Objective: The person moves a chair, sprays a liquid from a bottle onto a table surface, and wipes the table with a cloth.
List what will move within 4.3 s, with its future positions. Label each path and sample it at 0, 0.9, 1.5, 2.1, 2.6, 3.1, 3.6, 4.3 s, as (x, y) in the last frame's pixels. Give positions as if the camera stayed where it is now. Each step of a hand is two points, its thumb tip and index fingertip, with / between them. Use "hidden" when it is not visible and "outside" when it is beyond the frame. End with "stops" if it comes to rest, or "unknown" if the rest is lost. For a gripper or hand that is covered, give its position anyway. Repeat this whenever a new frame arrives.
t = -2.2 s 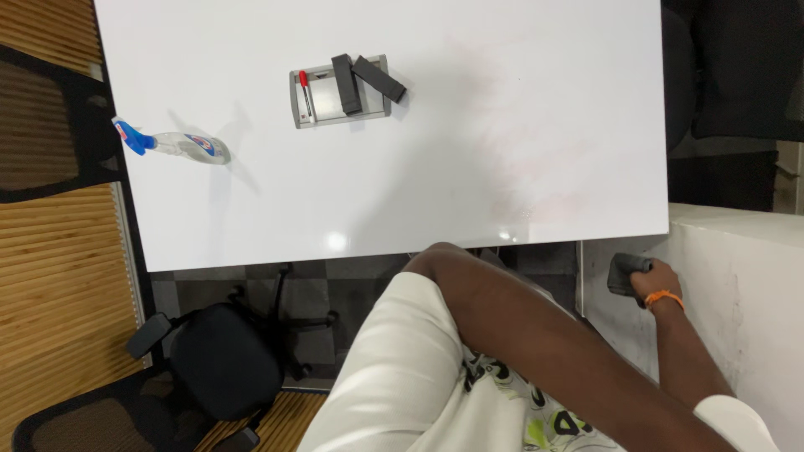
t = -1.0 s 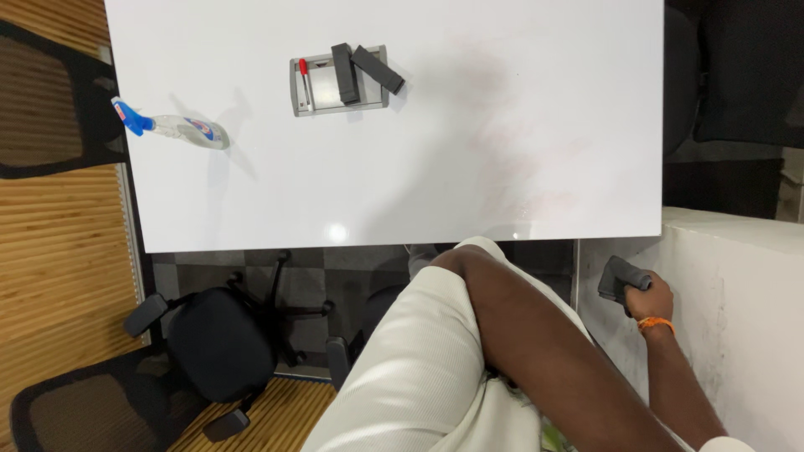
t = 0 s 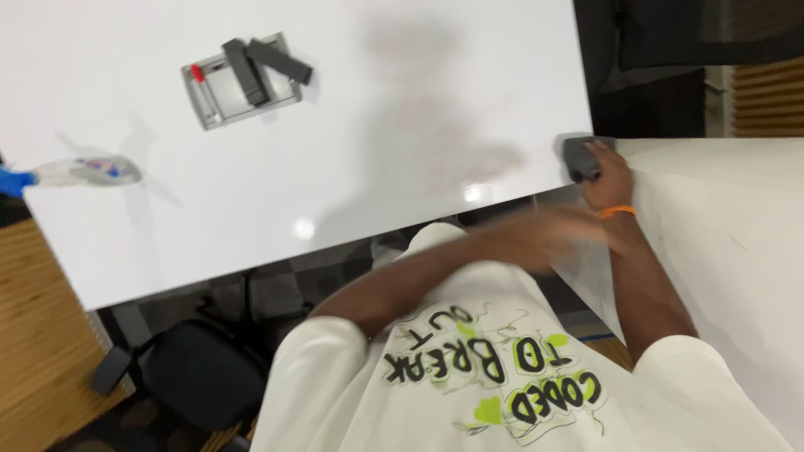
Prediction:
dark gray cloth: (582, 157) (509, 184) (384, 214) (342, 212) (434, 186) (553, 154) (585, 158) (568, 212)
left hand: (570, 266)/(600, 252) (377, 250)/(378, 241) (328, 261)/(327, 248) (340, 261)/(326, 242) (351, 260)/(326, 242) (379, 253)/(348, 234) (383, 257)/(349, 235) (387, 250)/(353, 235)
right hand: (588, 175)/(585, 145) (505, 218)/(500, 179) (385, 238)/(366, 214) (340, 230)/(328, 222) (437, 208)/(417, 194) (554, 182)/(536, 153) (576, 178)/(599, 152) (560, 232)/(564, 200)

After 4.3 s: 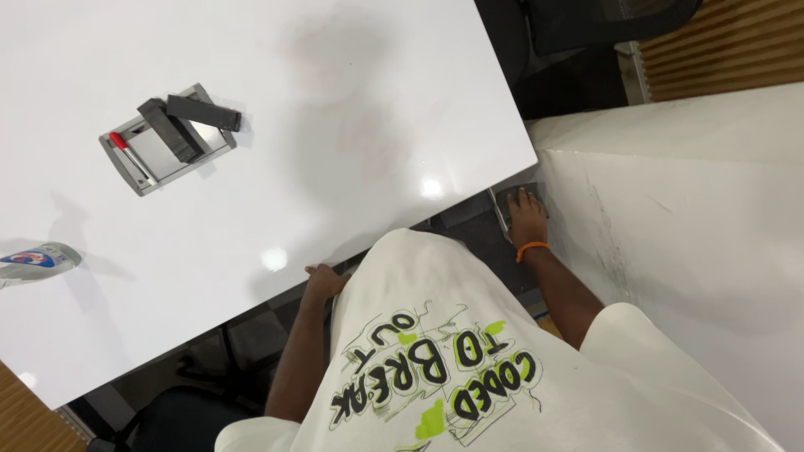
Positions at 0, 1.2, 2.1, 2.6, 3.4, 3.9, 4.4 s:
dark gray cloth: (518, 202) (569, 177) (672, 230) (518, 234) (495, 139) (464, 140) (379, 180)
left hand: (355, 274)/(319, 266) (345, 271)/(336, 270) (346, 246)/(336, 245) (344, 267)/(331, 270) (347, 297)/(336, 302) (340, 294)/(333, 299) (302, 299)/(280, 290)
right hand: (514, 223)/(511, 192) (560, 193)/(573, 173) (632, 240)/(675, 216) (527, 239)/(522, 217) (488, 156)/(493, 128) (460, 169)/(452, 136) (396, 198)/(364, 189)

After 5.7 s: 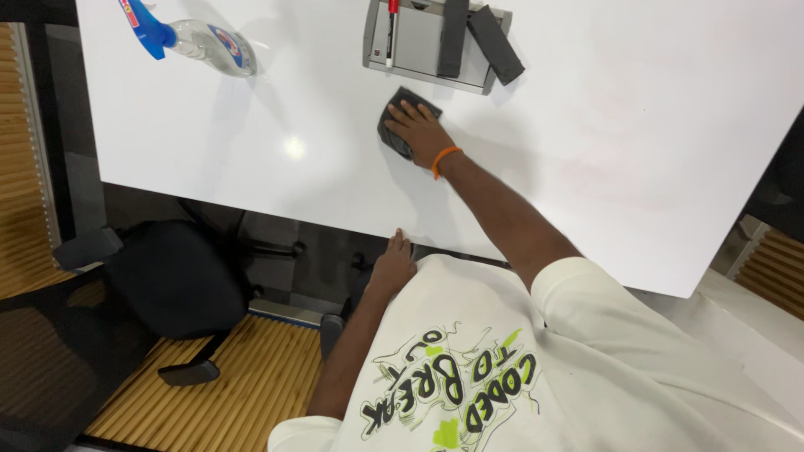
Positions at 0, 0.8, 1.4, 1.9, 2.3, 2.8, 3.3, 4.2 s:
dark gray cloth: (406, 121) (441, 114) (533, 150) (561, 197) (602, 212) (684, 223) (708, 253) (519, 244)
left hand: (412, 264)/(405, 239) (413, 266)/(406, 240) (420, 262)/(406, 238) (436, 267)/(420, 242) (458, 267)/(442, 244) (462, 265)/(443, 243) (462, 266)/(443, 243) (443, 272)/(436, 264)
right hand: (416, 147)/(388, 123) (440, 144)/(426, 111) (522, 179)/(524, 141) (559, 224)/(550, 191) (596, 238)/(589, 209) (662, 244)/(675, 218) (678, 263)/(714, 242) (521, 270)/(505, 241)

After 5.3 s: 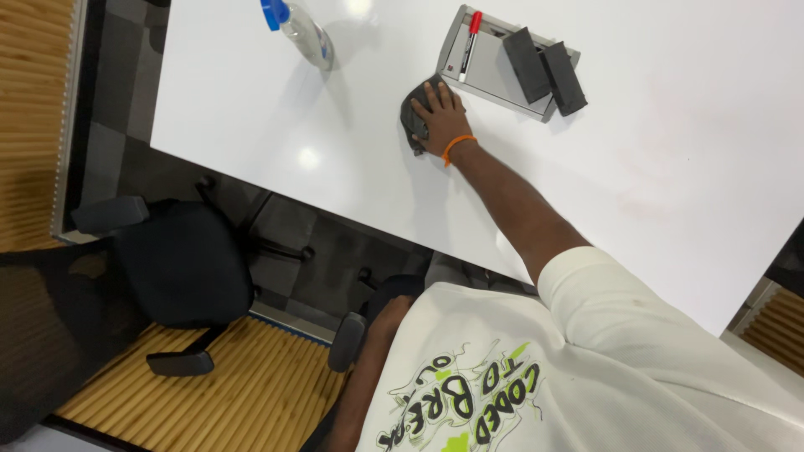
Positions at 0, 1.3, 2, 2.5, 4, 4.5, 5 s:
dark gray cloth: (426, 112) (523, 186) (708, 195) (749, 263) (664, 213) (564, 200) (576, 182)
left hand: (416, 309)/(409, 301) (439, 263)/(415, 241) (498, 265)/(468, 246) (504, 265)/(476, 246) (471, 268)/(452, 241) stops
right hand: (417, 142)/(411, 105) (528, 210)/(508, 186) (684, 212)/(707, 183) (720, 265)/(754, 249) (629, 239)/(658, 199) (541, 232)/(552, 190) (552, 207)/(569, 166)

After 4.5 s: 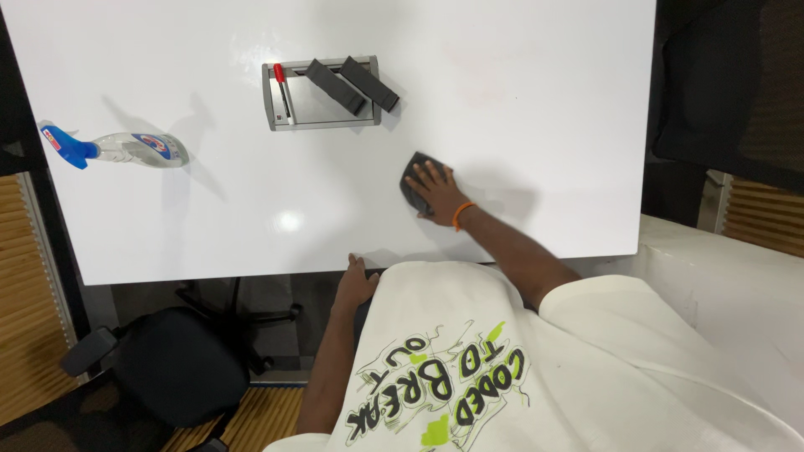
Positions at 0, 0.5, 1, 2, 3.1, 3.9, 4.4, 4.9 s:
dark gray cloth: (425, 181) (422, 162) (420, 103) (426, 38) (529, 100) (634, 131) (585, 139) (448, 130)
black rectangular eraser: (369, 84) (369, 84) (369, 84) (354, 54) stops
right hand: (420, 217)/(409, 178) (414, 192)/(408, 152) (410, 136)/(407, 91) (409, 64)/(419, 16) (517, 133)/(517, 92) (609, 136)/(651, 115) (557, 140)/(597, 128) (428, 152)/(448, 117)

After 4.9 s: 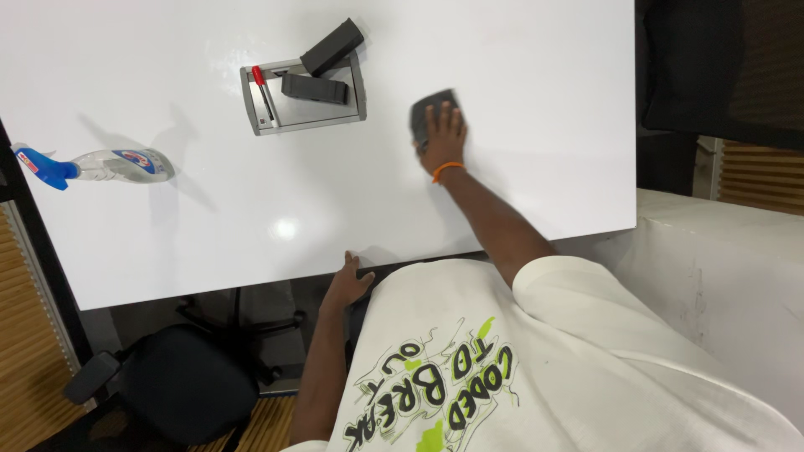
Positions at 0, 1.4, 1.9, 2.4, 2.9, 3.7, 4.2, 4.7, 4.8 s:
dark gray cloth: (435, 118) (510, 138) (439, 226) (566, 168) (570, 162) (563, 206) (588, 257) (594, 153) (585, 140)
left hand: (372, 275)/(353, 256) (379, 270)/(353, 255) (378, 271)/(355, 255) (378, 271)/(354, 256) (382, 268)/(355, 253) (384, 267)/(355, 253) (388, 266)/(359, 254) (403, 304)/(392, 306) (400, 310)/(393, 310)
right hand: (416, 142)/(434, 105) (493, 159)/(508, 128) (448, 242)/(427, 228) (566, 197)/(556, 161) (588, 149)/(573, 150) (562, 213)/(567, 189) (590, 250)/(588, 240) (597, 155)/(602, 139) (589, 145)/(596, 127)

